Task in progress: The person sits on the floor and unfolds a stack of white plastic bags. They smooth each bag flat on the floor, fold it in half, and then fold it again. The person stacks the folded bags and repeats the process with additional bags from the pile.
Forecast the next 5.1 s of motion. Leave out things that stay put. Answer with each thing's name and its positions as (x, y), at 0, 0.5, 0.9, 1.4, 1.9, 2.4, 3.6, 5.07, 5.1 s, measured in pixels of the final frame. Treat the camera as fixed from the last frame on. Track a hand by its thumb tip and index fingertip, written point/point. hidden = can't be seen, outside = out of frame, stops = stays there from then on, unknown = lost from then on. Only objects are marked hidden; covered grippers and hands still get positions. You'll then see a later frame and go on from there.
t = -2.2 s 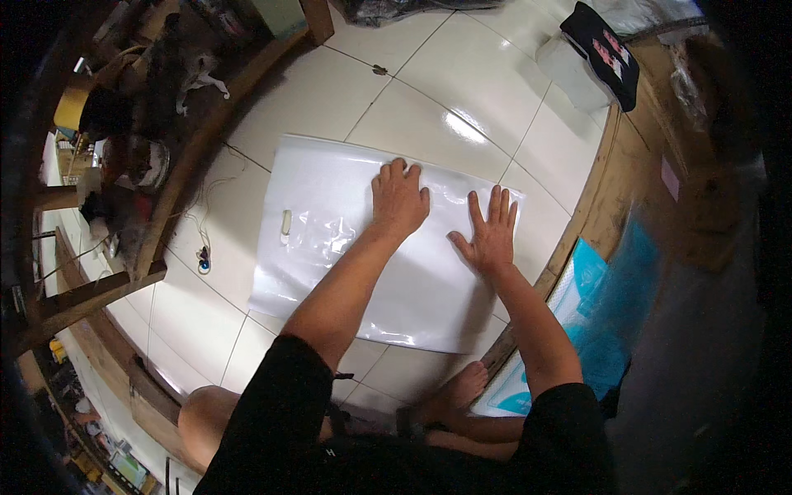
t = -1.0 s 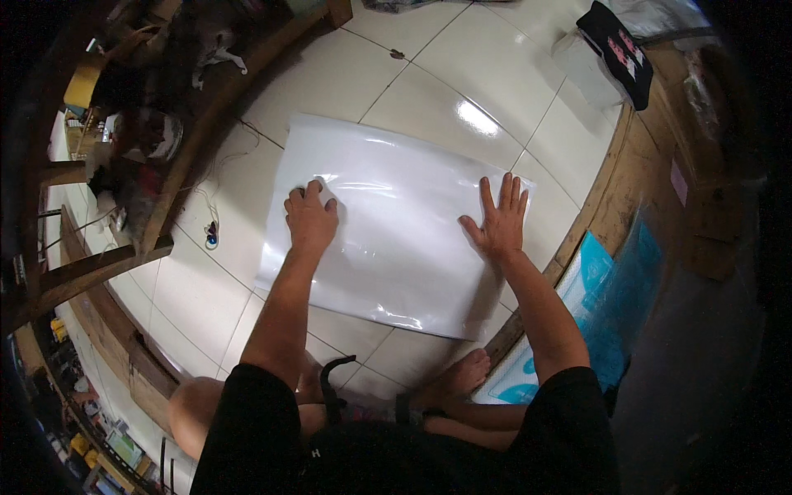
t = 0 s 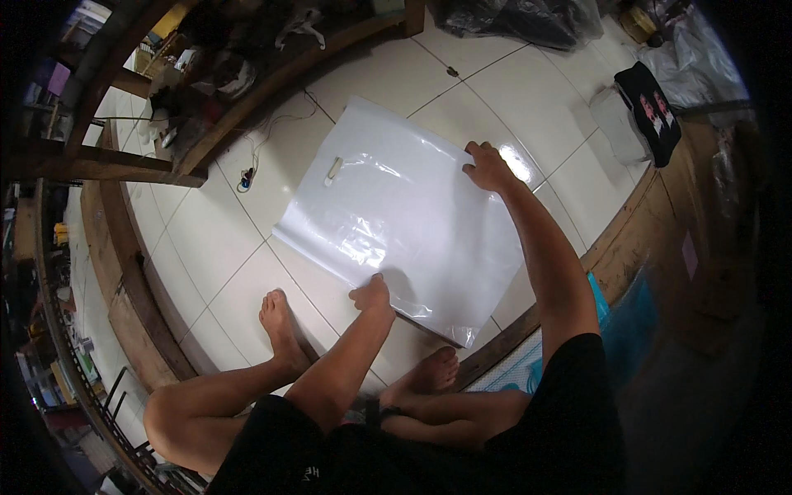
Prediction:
stack of white plastic bags: (405, 223) (404, 222) (405, 222) (404, 221) (404, 222) (403, 221) (383, 232) hidden hidden
left hand: (379, 274)/(365, 289) (377, 274)/(365, 286) (377, 274)/(367, 284) (373, 264)/(377, 267) (374, 264)/(374, 265) (375, 265)/(382, 267) (390, 254)/(393, 256) unknown
right hand: (466, 167)/(470, 151) (467, 168)/(470, 150) (467, 170)/(469, 152) (452, 173)/(460, 154) (450, 179)/(453, 164) (447, 179)/(456, 163) (433, 233)/(440, 218) unknown

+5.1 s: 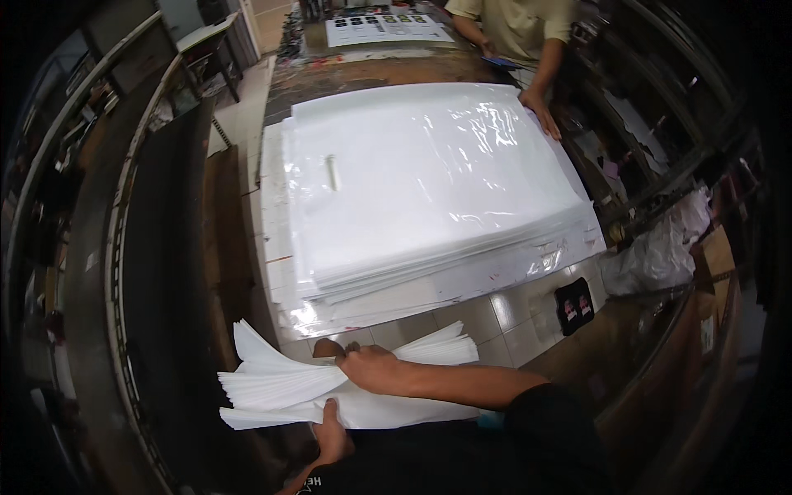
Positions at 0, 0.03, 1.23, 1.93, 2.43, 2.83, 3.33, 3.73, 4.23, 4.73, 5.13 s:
stack of white plastic bags: (346, 386) (344, 390) (423, 223) (425, 168) (436, 162) (435, 165) (425, 176) (413, 180) (416, 179) (428, 179) (434, 171)
left hand: (334, 400)/(329, 393) (331, 404)/(326, 397) (407, 283)/(390, 277) (449, 171)/(451, 201) (451, 175)/(450, 204) (451, 177)/(452, 208) (453, 211)/(449, 217) (454, 227)/(444, 237) (449, 233)/(445, 244) (443, 240)/(435, 248) (441, 236)/(440, 243)
right hand: (358, 369)/(352, 362) (355, 371)/(350, 364) (412, 133)/(406, 123) (432, 84)/(423, 84) (439, 86)/(429, 85) (437, 87)/(427, 88) (431, 96)/(419, 99) (423, 105)/(413, 102) (420, 106)/(407, 99) (461, 70)/(454, 63) (524, 127)/(522, 131)

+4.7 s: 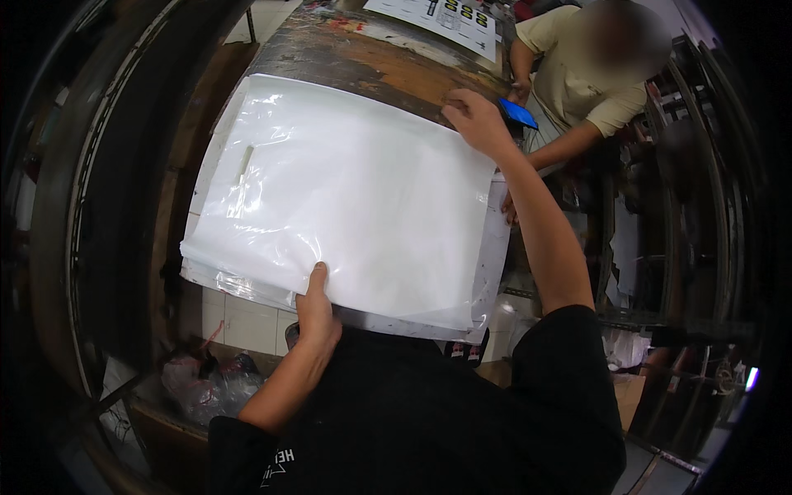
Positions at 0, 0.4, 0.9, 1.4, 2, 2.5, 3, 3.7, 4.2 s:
stack of white plastic bags: (346, 200) (357, 195) (344, 193) (347, 191) (348, 189) (354, 188) (358, 190) (368, 196) (348, 191)
left hand: (321, 265)/(321, 261) (320, 262)/(326, 261) (324, 261)/(327, 258) (333, 260)/(341, 261) (338, 259)/(348, 262) (347, 261)/(359, 263) (350, 264)/(362, 264) (283, 237)/(288, 229) (257, 158)/(235, 148)
right hand: (449, 112)/(453, 98) (484, 196)/(485, 196) (475, 205)/(479, 209) (477, 204)/(478, 206) (481, 202)/(478, 204) (485, 204)/(481, 203) (486, 204)/(482, 204) (485, 207)/(485, 209) (475, 204)/(486, 209)

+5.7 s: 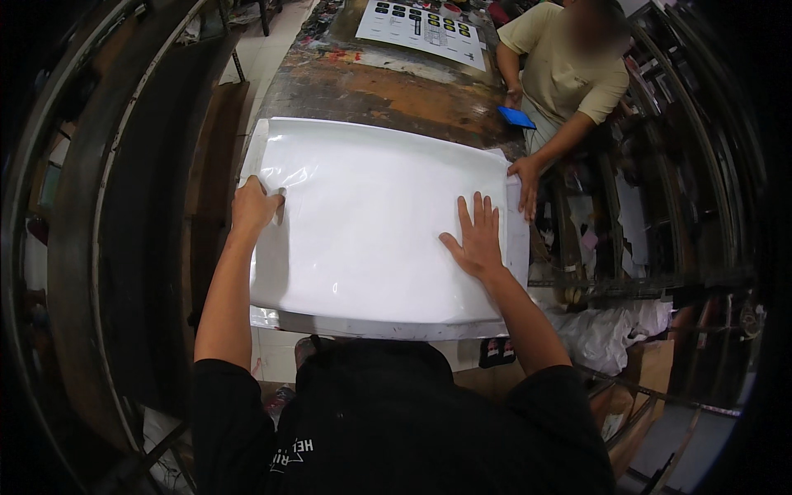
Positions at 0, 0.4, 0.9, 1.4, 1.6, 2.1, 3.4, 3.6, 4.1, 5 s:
left hand: (279, 200)/(262, 194) (300, 178)/(284, 174) (423, 238)/(418, 224) (331, 218)/(321, 204) (418, 211)/(415, 193) (353, 176)/(346, 160) (430, 182)/(423, 164) (355, 163)/(344, 148) (435, 253)/(426, 236) (366, 300)/(352, 303)

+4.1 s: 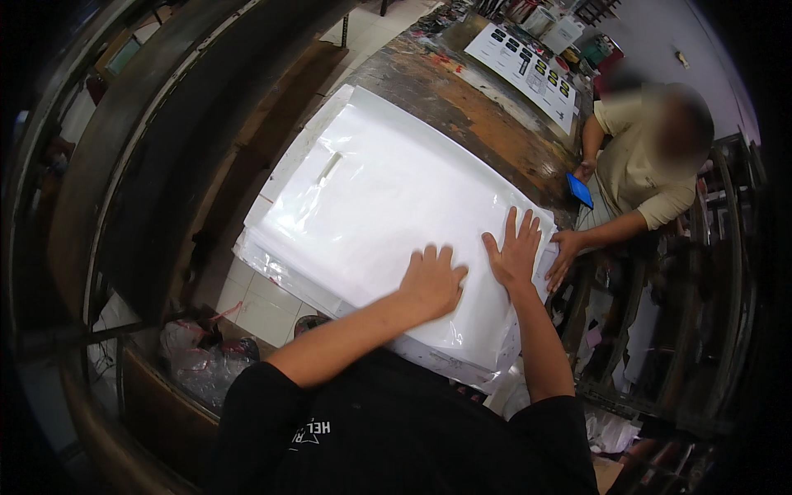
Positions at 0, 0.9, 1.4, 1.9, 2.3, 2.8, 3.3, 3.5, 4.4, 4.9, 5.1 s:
stack of white plastic bags: (398, 225) (412, 236) (417, 229) (414, 230) (413, 227) (414, 224) (414, 224) (415, 225) (436, 234) stops
left hand: (453, 280)/(452, 261) (369, 293)/(353, 291) (377, 291)/(361, 295) (387, 293)/(367, 293) (388, 291)/(366, 290) (390, 288)/(366, 292) (395, 287)/(373, 289) (397, 287)/(375, 289) (318, 354)/(331, 346) (327, 381)/(330, 375) (314, 375)/(313, 369)
right hand: (487, 239)/(516, 211) (466, 167)/(474, 143) (456, 164)/(458, 157) (460, 163)/(458, 165) (461, 164)/(457, 164) (461, 165)/(456, 161) (461, 164)/(458, 163) (461, 162)/(460, 158) (556, 373)/(573, 355) (310, 402)/(305, 398) (264, 378)/(260, 377)

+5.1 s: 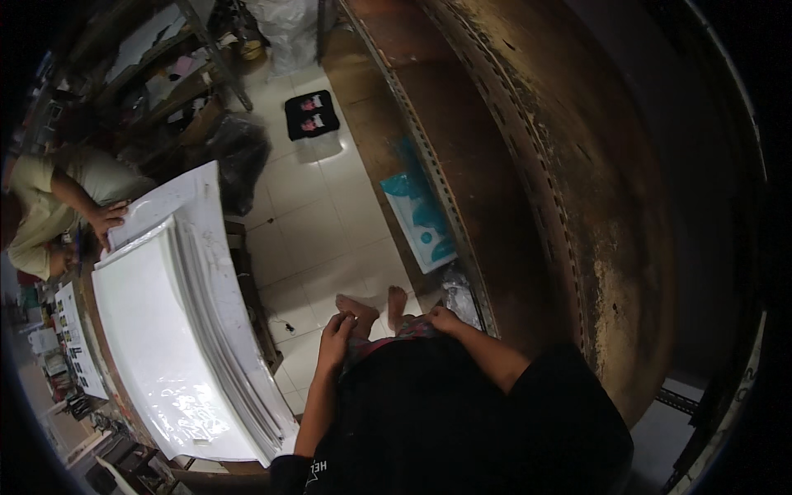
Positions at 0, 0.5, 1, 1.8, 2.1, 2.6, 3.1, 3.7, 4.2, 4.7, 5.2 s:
pack of white bags in teal-printed wrapper: (418, 220) (418, 220) (418, 216) (417, 229) (416, 235) (417, 231) (417, 230) (417, 229) (418, 235) (410, 249) (369, 242)
left hand: (351, 317)/(353, 313) (361, 284)/(361, 288) (418, 253)/(413, 253) (394, 253)/(387, 250) (414, 273)/(414, 264) (417, 261)/(415, 260) (420, 266)/(416, 266) (422, 266)/(419, 265) (398, 222)/(391, 214) (378, 215)/(376, 215) (280, 199)/(277, 201)
right hand: (424, 315)/(428, 315) (415, 277)/(423, 274) (444, 262)/(445, 265) (431, 266)/(433, 267) (436, 260)/(440, 261) (430, 268)/(431, 269) (433, 260)/(434, 261) (433, 258)/(429, 254) (429, 275)/(428, 274) (434, 281)/(419, 279) (407, 268)/(407, 265)

